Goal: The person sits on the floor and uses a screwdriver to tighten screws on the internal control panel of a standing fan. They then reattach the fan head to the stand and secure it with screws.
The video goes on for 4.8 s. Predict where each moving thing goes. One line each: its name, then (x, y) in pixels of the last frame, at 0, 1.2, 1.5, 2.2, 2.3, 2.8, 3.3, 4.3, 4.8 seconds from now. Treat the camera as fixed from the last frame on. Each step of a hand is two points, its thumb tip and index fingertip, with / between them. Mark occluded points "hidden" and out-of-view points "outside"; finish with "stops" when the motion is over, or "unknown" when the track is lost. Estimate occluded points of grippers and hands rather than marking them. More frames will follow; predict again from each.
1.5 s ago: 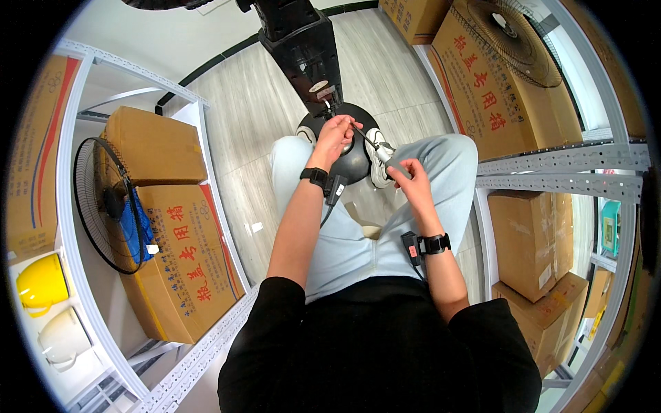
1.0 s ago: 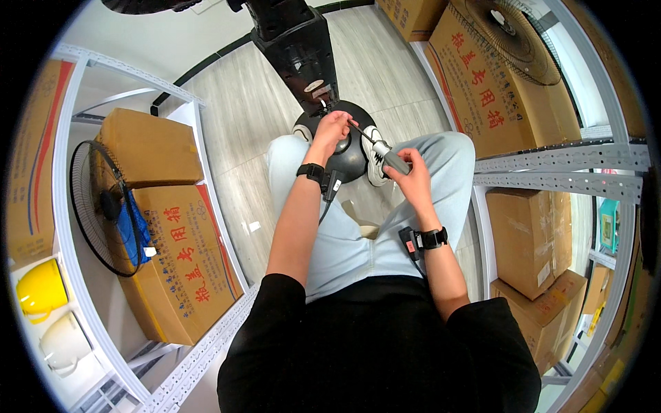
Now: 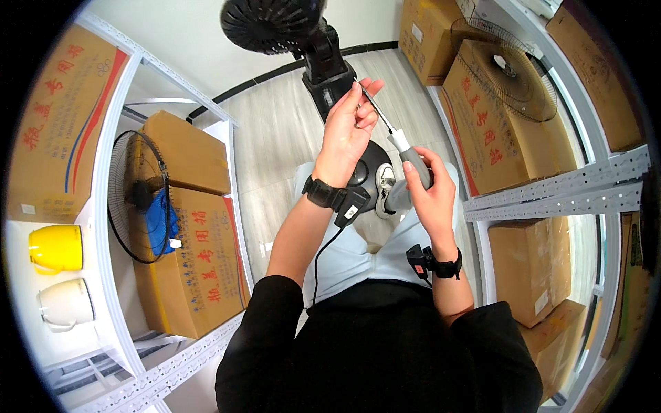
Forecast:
screwdriver with grey and white handle: (399, 138) (378, 111) stops
left hand: (355, 85)/(366, 83) (306, 116)/(311, 110) (296, 80)/(302, 76) (309, 69)/(315, 79) stops
right hand: (406, 166)/(416, 153) (389, 133)/(393, 128) (399, 129)/(388, 133) (395, 131)/(382, 135) (397, 129)/(384, 133) (395, 132)/(389, 128) (397, 131)/(388, 130) (398, 130)/(384, 132) (396, 132)/(382, 134)

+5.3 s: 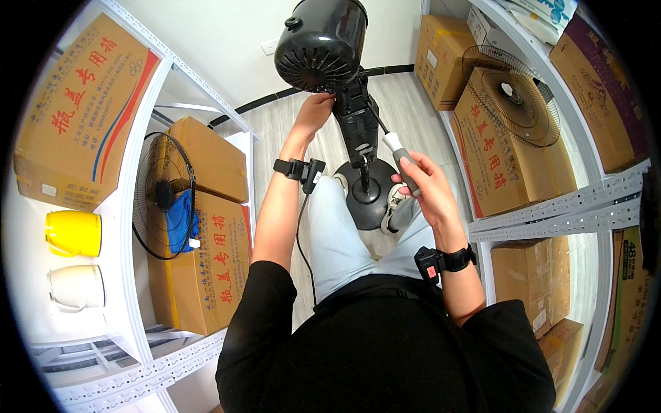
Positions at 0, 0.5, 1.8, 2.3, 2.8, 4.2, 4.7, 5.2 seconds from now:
screwdriver with grey and white handle: (391, 140) (390, 139) (390, 139) (390, 139) (392, 140) (394, 199) stops
left hand: (333, 95)/(339, 103) (332, 95)/(339, 102) (332, 94)/(338, 102) (331, 100)/(339, 100) (329, 98)/(338, 91) (372, 169)/(375, 166) stops
right hand: (411, 154)/(399, 155) (409, 157)/(398, 155) (413, 156)/(399, 154) (411, 154)/(396, 153) (399, 161)/(398, 153) (400, 214)/(398, 205) stops

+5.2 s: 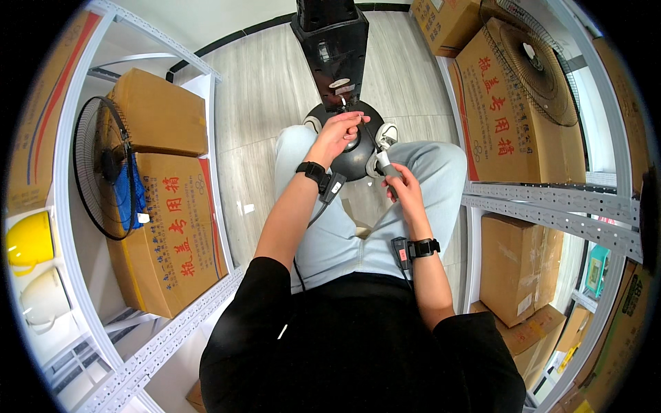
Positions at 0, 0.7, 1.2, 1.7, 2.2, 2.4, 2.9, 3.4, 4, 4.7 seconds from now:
screwdriver with grey and white handle: (382, 158) (380, 144) (374, 134) stops
right hand: (388, 177)/(387, 166) (382, 159)/(386, 152) (385, 145)/(379, 147) (375, 150)/(377, 151) (380, 148)/(378, 151) stops

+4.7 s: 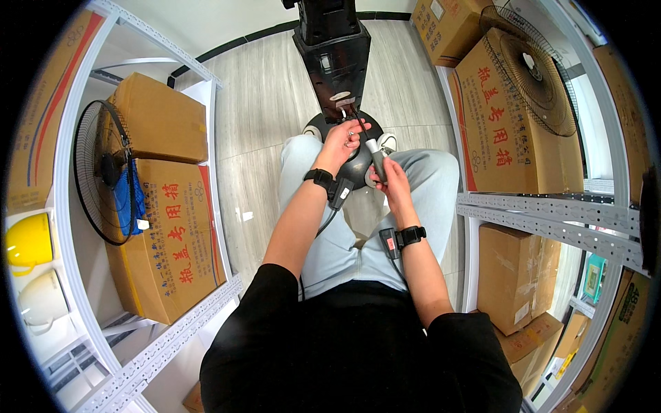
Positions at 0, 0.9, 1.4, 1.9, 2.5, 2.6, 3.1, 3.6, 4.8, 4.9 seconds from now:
left hand: (354, 121)/(361, 122) (351, 128)/(355, 125) (347, 128)/(352, 127) (343, 128)/(348, 127) (340, 123)/(347, 126) (338, 124)/(345, 126) (340, 125)/(344, 126) stops

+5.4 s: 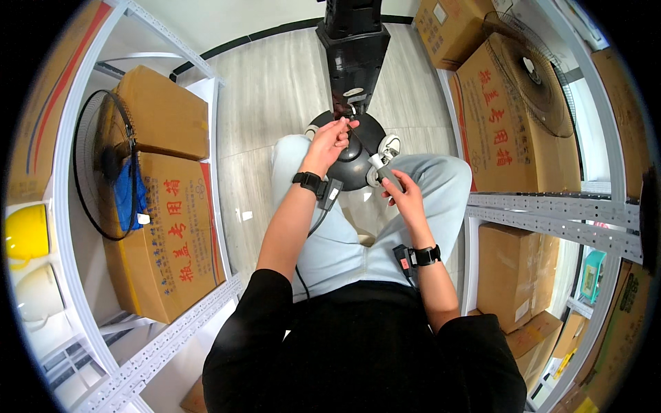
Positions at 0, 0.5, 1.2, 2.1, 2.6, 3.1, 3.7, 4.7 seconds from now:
screwdriver with grey and white handle: (376, 161) (377, 162) (375, 161) (359, 145) stops
right hand: (384, 181)/(388, 172) (386, 183)/(394, 170) (379, 187)/(390, 174) (373, 163)/(365, 163) (369, 163)/(359, 164) (370, 163)/(359, 162) stops

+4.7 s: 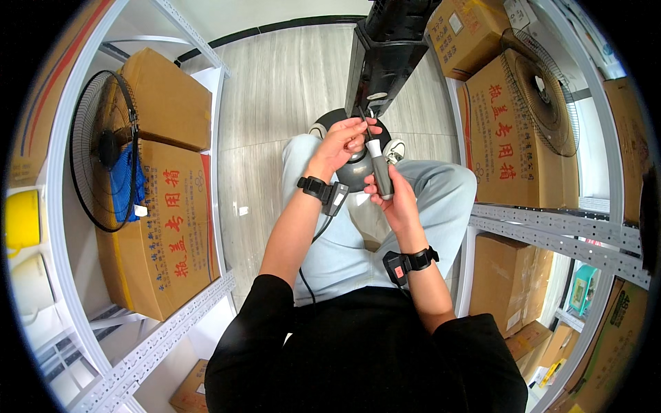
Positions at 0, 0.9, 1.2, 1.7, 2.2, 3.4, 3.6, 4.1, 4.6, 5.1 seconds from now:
screwdriver with grey and white handle: (374, 149) (372, 148) (371, 149) (372, 149) (371, 149) (379, 169) (381, 170) (381, 170) (379, 172) (403, 169)
left hand: (362, 123)/(370, 123) (362, 122)/(368, 121) (362, 123)/(367, 122) (361, 123)/(365, 120) (357, 121)/(364, 119) (349, 116)/(358, 120) (351, 116)/(360, 120) (353, 116)/(361, 119) (348, 117)/(354, 122) (382, 114)/(392, 116)
right hand: (389, 167)/(376, 167) (379, 169)/(375, 166) (385, 166)/(378, 165) (387, 166)/(378, 166) (380, 169)/(374, 166) (383, 191)/(389, 181) (384, 191)/(390, 181) (382, 194)/(393, 182) (381, 195)/(395, 180) (402, 191)/(410, 181)

